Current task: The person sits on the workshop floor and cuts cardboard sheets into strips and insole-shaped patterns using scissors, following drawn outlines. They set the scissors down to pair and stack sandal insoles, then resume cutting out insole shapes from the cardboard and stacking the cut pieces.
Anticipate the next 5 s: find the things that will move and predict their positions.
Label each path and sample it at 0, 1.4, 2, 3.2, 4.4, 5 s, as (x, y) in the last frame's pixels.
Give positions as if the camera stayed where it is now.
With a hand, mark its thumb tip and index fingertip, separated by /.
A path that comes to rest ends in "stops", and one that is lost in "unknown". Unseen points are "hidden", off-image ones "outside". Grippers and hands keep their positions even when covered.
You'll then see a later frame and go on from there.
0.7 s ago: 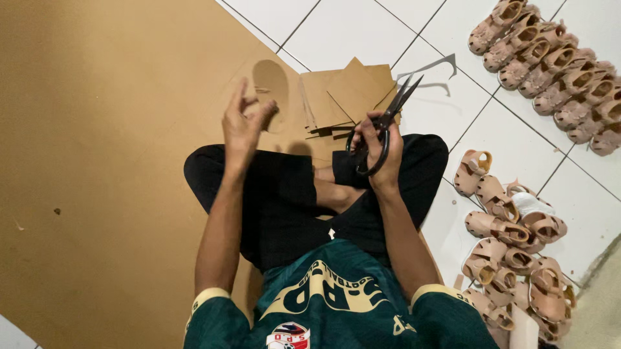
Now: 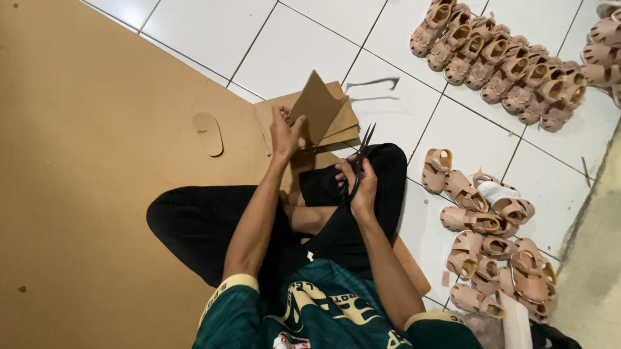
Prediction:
black scissors: (359, 163) (289, 180) (293, 179) (298, 178) (303, 175) (301, 161)
cardboard sheet with drawn insole outlines: (315, 107) (217, 148) (221, 157) (248, 170) (249, 187) (255, 192)
left hand: (308, 117)/(293, 109) (245, 142)/(233, 121) (243, 141)/(234, 117) (258, 148)/(252, 125) (264, 144)/(257, 124) (268, 143)/(263, 123)
right hand: (343, 161)/(348, 159) (276, 189)/(275, 160) (282, 188)/(285, 184) (282, 184)/(283, 171) (291, 183)/(284, 169) (289, 178)/(288, 168)

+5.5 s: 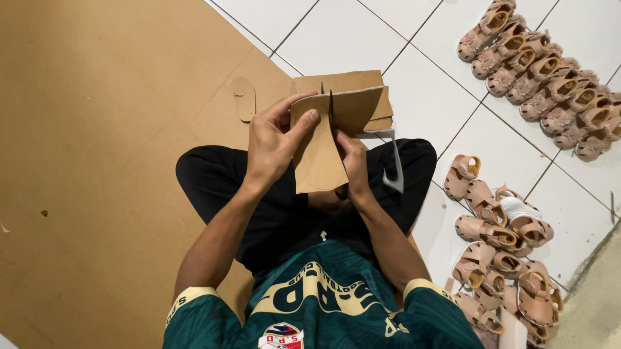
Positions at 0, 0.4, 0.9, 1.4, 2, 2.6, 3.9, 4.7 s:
cardboard sheet with drawn insole outlines: (326, 130) (322, 136) (317, 140) (312, 141) (300, 111) (289, 117) (285, 103) (276, 106)
left hand: (316, 113)/(315, 96) (318, 119)/(317, 97) (318, 119)/(312, 84) (322, 119)/(318, 79) (316, 126)/(288, 85) (309, 112)/(293, 82) (302, 105)/(296, 74) (303, 109)/(299, 92)
right hand: (318, 150)/(319, 133) (321, 148)/(321, 135) (322, 150)/(323, 143) (325, 151)/(326, 144) (318, 131)/(321, 130) (321, 127)/(319, 130) (323, 137)/(323, 136) (313, 134)/(316, 128)

